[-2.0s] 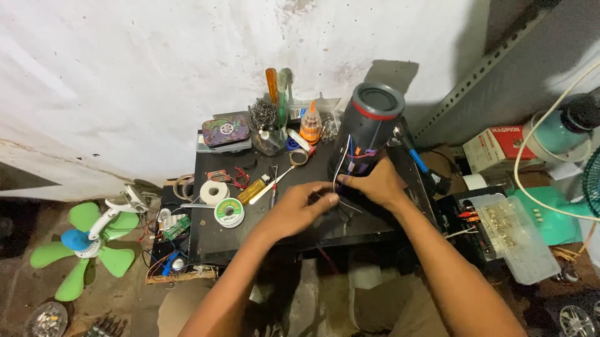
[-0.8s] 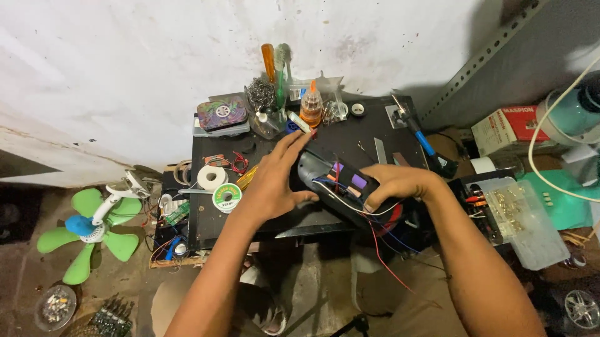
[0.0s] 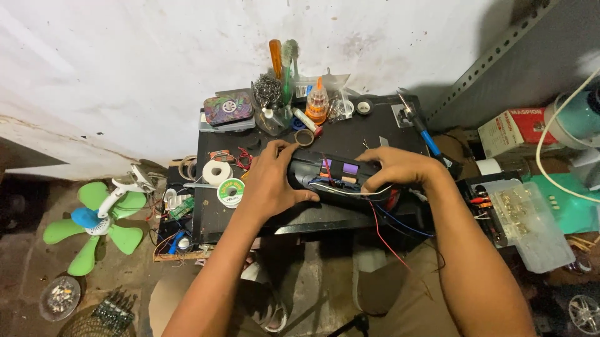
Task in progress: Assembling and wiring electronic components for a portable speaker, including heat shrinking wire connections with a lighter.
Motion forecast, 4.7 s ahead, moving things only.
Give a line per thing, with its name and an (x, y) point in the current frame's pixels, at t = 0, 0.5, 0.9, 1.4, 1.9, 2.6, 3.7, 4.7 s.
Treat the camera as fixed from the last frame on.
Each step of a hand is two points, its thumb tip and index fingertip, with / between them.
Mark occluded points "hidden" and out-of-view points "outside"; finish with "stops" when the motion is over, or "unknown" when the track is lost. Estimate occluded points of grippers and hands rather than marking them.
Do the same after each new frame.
translucent hot glue stick: (200, 185) (200, 185) (200, 185) (200, 185) (200, 185) (200, 185) (202, 132) (193, 132)
left hand: (313, 201)/(297, 146) (321, 190)/(303, 153) (351, 199)/(350, 192) (349, 189)/(350, 187) (339, 185)/(337, 184) (320, 192)/(321, 194) (163, 116)/(175, 120) (162, 115)/(169, 115)
right hand: (361, 197)/(355, 177) (362, 187)/(354, 159) (362, 185)/(354, 159) (363, 183)/(355, 158) (365, 182)/(356, 158) (363, 181)/(356, 157) (248, 166)/(246, 164) (191, 139)/(190, 140)

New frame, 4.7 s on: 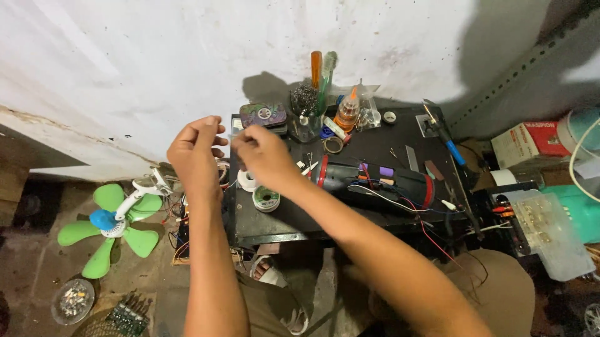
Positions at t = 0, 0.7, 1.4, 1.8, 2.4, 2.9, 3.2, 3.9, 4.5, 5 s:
translucent hot glue stick: (227, 137) (268, 150) (323, 133) (436, 152) (489, 169) (473, 165) (473, 166) (464, 165) (461, 167) (440, 172)
amber lighter: (287, 176) (287, 176) (287, 176) (292, 177) (301, 179) (297, 171) (296, 154) (354, 210) (376, 206) (367, 185)
left hand: (212, 120)/(217, 120) (246, 131)/(243, 129) (295, 141)/(286, 133) (308, 168)/(308, 174) (297, 178)/(296, 175) (300, 181)/(294, 171) (300, 162)/(297, 151) (365, 213)/(371, 207) (392, 197)/(387, 193) (384, 184)/(381, 178)
right hand: (234, 144)/(232, 144) (284, 146)/(281, 144) (319, 135)/(316, 124) (445, 143)/(436, 149) (508, 157)/(499, 158) (489, 154)/(484, 156) (488, 154)/(481, 155) (478, 155)/(471, 157) (479, 155)/(474, 156) (454, 161)/(446, 160)

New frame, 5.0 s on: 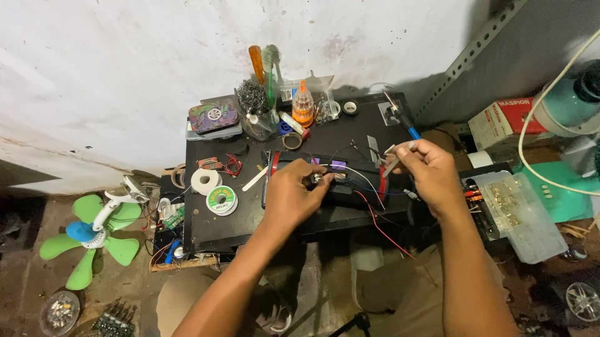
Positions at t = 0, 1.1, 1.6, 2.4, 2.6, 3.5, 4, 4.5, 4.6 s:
translucent hot glue stick: (397, 159) (414, 160) (422, 163) (355, 194) stops
amber lighter: (313, 179) (288, 171) (295, 205) (318, 213) stops
left hand: (328, 177)/(325, 171) (311, 169)/(312, 174) (296, 181)/(307, 210) (321, 197)/(327, 224) stops
right hand: (399, 147)/(394, 147) (421, 139)/(412, 137) (442, 152)/(428, 154) (358, 193)/(357, 184) stops

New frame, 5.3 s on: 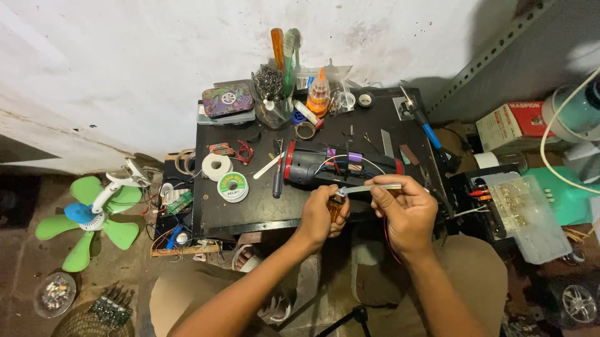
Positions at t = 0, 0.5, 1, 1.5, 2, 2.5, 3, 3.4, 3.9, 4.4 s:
translucent hot glue stick: (372, 188) (374, 186) (374, 188) (374, 188) (375, 188) (375, 188) (377, 186) (376, 188) (376, 189) (391, 186)
amber lighter: (336, 206) (336, 206) (336, 206) (337, 207) (337, 206) (337, 206) (337, 206) (337, 207) (338, 205) (338, 184)
left hand: (338, 186)/(344, 215) (337, 187)/(345, 216) (338, 187)/(344, 215) (340, 188)/(346, 216) (339, 187)/(345, 216) (339, 187)/(345, 215) (340, 188)/(345, 215) (340, 188)/(345, 217) (341, 188)/(346, 216) (322, 160)/(330, 184)
right hand: (374, 187)/(376, 179) (376, 183)/(379, 177) (375, 182)/(378, 184) (375, 181)/(377, 186) (376, 182)/(378, 184) (376, 183)/(379, 185) (376, 182)/(379, 181) (375, 183)/(379, 182) (375, 187)/(377, 182) (396, 185)/(395, 180)

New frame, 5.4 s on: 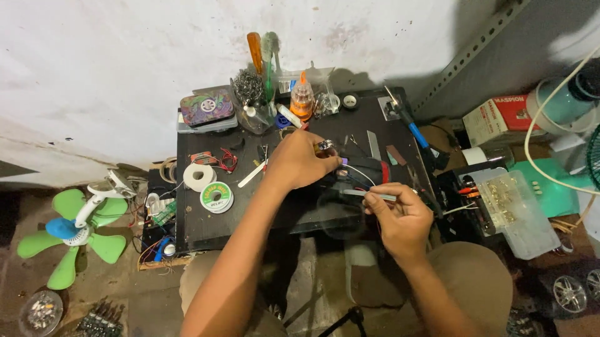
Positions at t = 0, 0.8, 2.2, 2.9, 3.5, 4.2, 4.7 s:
black cylindrical speaker with red rings and wires: (337, 178) (334, 178) (333, 178) (334, 180) (330, 182) (331, 181) (335, 163)
translucent hot glue stick: (368, 195) (349, 199) (352, 189) (353, 190) (356, 175) (362, 176) (368, 165)
amber lighter: (323, 147) (318, 155) (315, 158) (318, 158) (317, 165) (317, 161) (314, 141)
left hand: (334, 159)/(328, 165) (332, 171)/(332, 169) (326, 174)/(329, 176) (330, 173)/(333, 168) (333, 181)/(338, 174) (333, 176)/(337, 171) (334, 150)/(336, 140)
right hand: (373, 193)/(375, 191) (344, 198)/(350, 198) (348, 187)/(352, 186) (352, 187)/(353, 186) (351, 175)/(355, 171) (362, 175)/(363, 169) (368, 163)/(371, 156)

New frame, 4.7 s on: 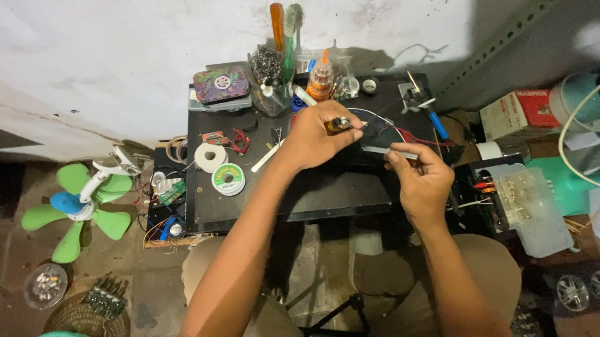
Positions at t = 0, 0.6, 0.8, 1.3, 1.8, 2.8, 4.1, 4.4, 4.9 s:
black cylindrical speaker with red rings and wires: (358, 149) (359, 144) (357, 143) (361, 145) (355, 154) (357, 157) stops
translucent hot glue stick: (390, 153) (389, 131) (389, 130) (388, 131) (387, 158) (384, 179) (371, 191) (375, 190) (384, 189)
amber lighter: (337, 124) (342, 99) (342, 99) (331, 117) (326, 145) (331, 155) (332, 155) (332, 154) (337, 155)
left hand: (357, 135)/(360, 125) (356, 106)/(358, 110) (350, 103)/(349, 115) (338, 150)/(333, 115) (329, 170)/(334, 138) (332, 160)/(340, 148) (339, 161)/(341, 154) (339, 162)/(340, 154) (340, 164)/(344, 149)
right hand: (391, 151)/(394, 144) (386, 127)/(388, 123) (386, 128)/(388, 124) (389, 129)/(389, 126) (389, 156)/(387, 154) (382, 179)/(384, 175) (363, 188)/(364, 188) (370, 188)/(370, 187) (380, 185)/(383, 186)

